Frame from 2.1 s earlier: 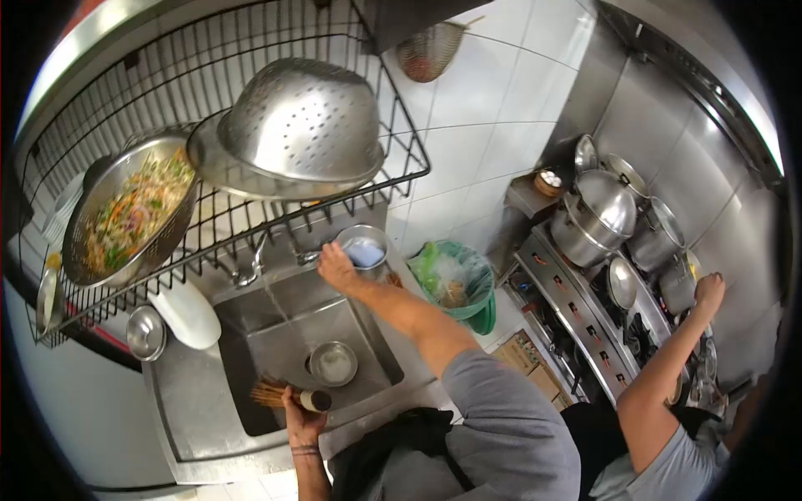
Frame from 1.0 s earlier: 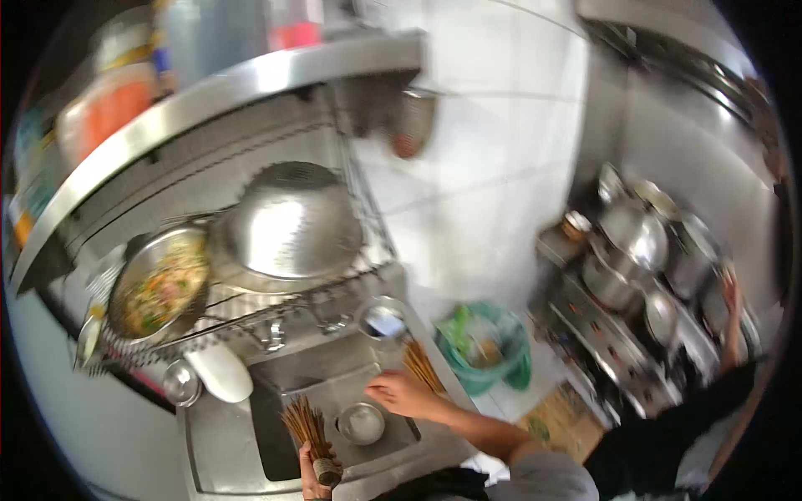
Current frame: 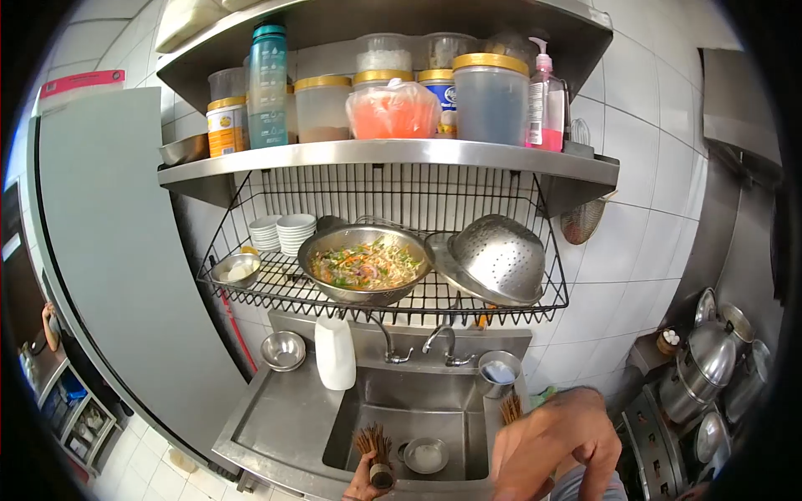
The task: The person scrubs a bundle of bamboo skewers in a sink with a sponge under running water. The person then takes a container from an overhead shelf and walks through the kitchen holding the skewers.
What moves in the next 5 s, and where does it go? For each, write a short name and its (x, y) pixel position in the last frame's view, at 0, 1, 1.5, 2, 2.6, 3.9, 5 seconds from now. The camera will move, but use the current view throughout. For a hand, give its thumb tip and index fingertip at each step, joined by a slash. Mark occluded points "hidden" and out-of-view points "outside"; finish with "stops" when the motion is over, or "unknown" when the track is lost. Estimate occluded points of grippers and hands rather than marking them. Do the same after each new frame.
bundle of bamboo skewers: (376, 455) (373, 446) (338, 433) (374, 443) (411, 458) (365, 430) (360, 451)
teal water bottle: (267, 90) (267, 90) (267, 90) (267, 90) (267, 87) (314, 85) (314, 85)
left hand: (373, 452)/(388, 453) (379, 445)/(387, 451) (378, 447)/(388, 451) (340, 457)/(350, 449) (276, 131)/(250, 134) (272, 67)/(250, 49) (199, 92)/(217, 70)
right hand: outside (512, 307)/(506, 279) (566, 127)/(561, 116) (607, 182)/(596, 157) (530, 393)/(522, 368) (367, 469)/(380, 456) (358, 479)/(373, 462)

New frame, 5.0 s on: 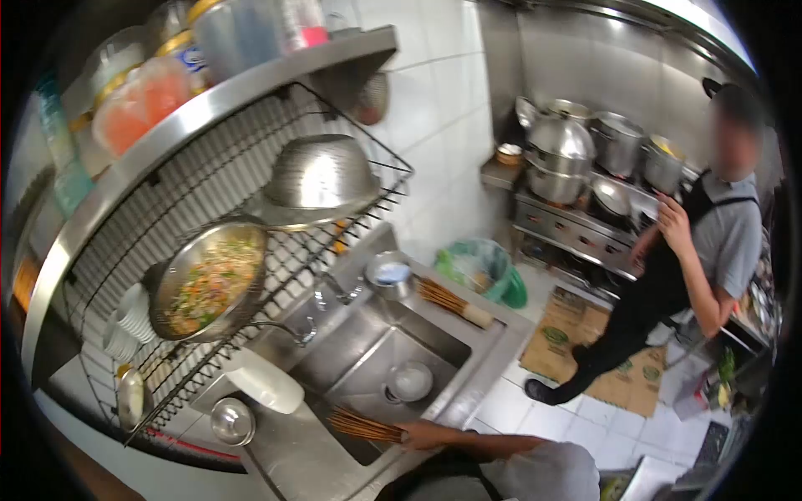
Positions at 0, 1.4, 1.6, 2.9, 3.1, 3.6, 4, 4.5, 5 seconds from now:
bundle of bamboo skewers: (373, 430) (390, 404) (398, 423) (400, 372) (422, 388) (418, 391) (419, 391) (413, 390) (359, 416)
right hand: (402, 448)/(391, 426) (426, 438)/(416, 412) (421, 445)/(412, 421) (442, 405)/(424, 372) (460, 402)/(441, 377) (457, 411)/(440, 382) (459, 413)/(444, 385) (442, 422)/(433, 392) (408, 439)/(393, 407)

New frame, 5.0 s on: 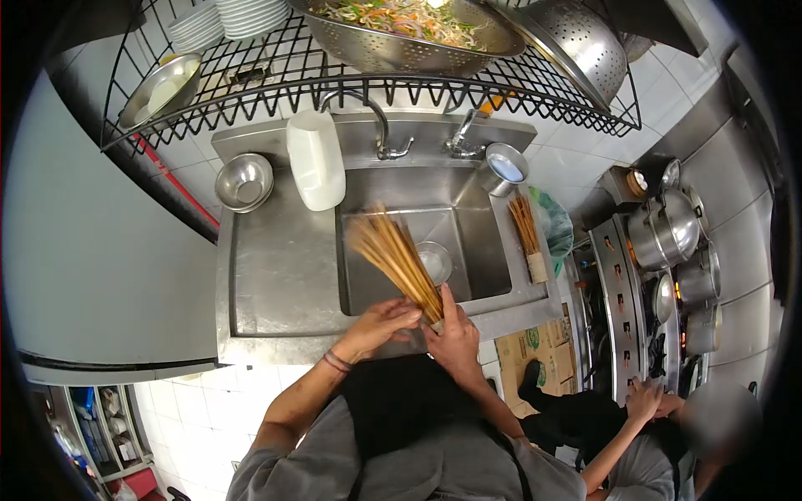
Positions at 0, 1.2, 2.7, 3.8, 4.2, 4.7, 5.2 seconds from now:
right hand: (427, 327)/(446, 287) (422, 341)/(437, 312) (431, 352)/(434, 337) stops

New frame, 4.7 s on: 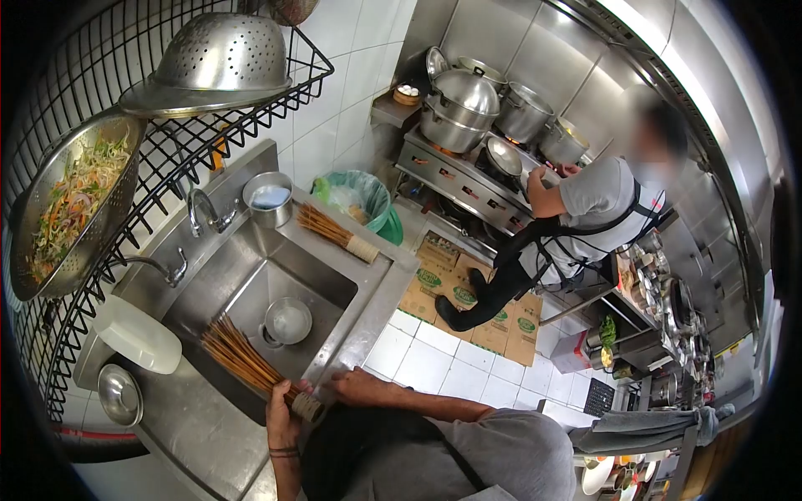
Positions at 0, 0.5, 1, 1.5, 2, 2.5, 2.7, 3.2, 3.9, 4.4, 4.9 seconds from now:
bundle of bamboo skewers: (258, 367) (259, 368) (259, 366) (260, 367) (258, 367) (261, 367) (260, 365) (251, 371) (243, 394) (236, 424) (225, 458)
clear plastic tub: (538, 183) (538, 183) (538, 183) (538, 183) (538, 183) (538, 183) (538, 183) (499, 263) (324, 358) (72, 73) hidden
left hand: (284, 382)/(292, 381) (282, 381)/(291, 381) (283, 380)/(292, 380) (284, 381)/(294, 381) (283, 382)/(291, 382) (285, 381)/(295, 381) (284, 381)/(293, 380) (275, 383)/(285, 386) (282, 409)/(286, 407) (265, 424)/(280, 442) (257, 473)/(269, 460)
right hand: (341, 396)/(329, 386) (339, 397)/(328, 386) (339, 395)/(327, 384) (348, 380)/(339, 370) (382, 343)/(378, 335) (438, 296)/(459, 285) (487, 268)/(496, 276) (492, 265)/(499, 272) (450, 233)/(404, 222) unknown

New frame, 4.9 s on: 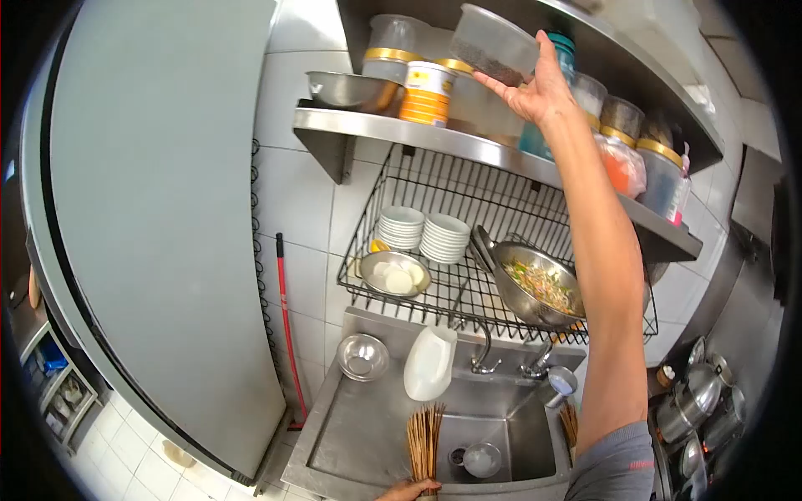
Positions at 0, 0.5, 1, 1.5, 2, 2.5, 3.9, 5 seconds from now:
bundle of bamboo skewers: (424, 453) (391, 438) (411, 453) (449, 457) outside outside hidden hidden
left hand: (430, 478)/(439, 483) (415, 469)/(427, 474) (421, 476)/(425, 481) (469, 481)/(470, 477) outside outside unknown
right hand: (538, 31)/(506, 50) (480, 55)/(496, 41) (493, 91)/(492, 69) (640, 431)/(640, 423) outside unknown

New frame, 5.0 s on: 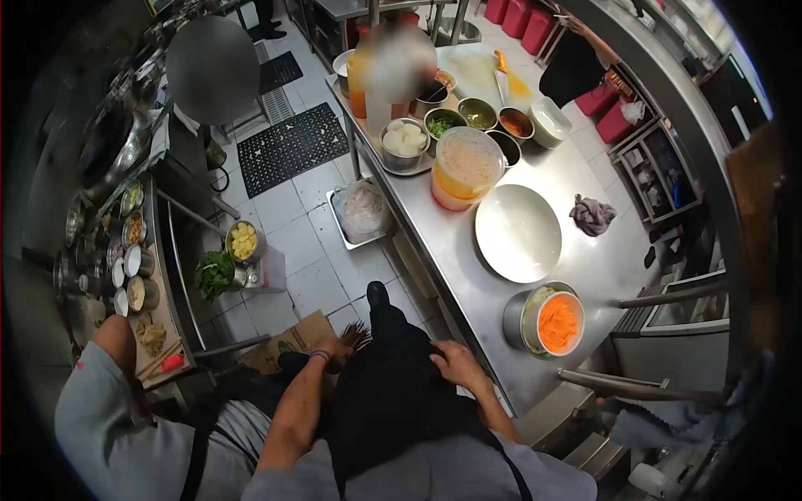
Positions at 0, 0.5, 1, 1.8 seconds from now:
bundle of bamboo skewers: (348, 341) (286, 266) (244, 179) (221, 96)
left hand: (351, 350)/(337, 350) (279, 273)/(282, 286) (231, 195)/(247, 194) (232, 103)/(241, 101)
right hand: (433, 356)/(434, 341) (384, 238)/(381, 227) (317, 173)/(317, 167) (236, 98)/(252, 85)

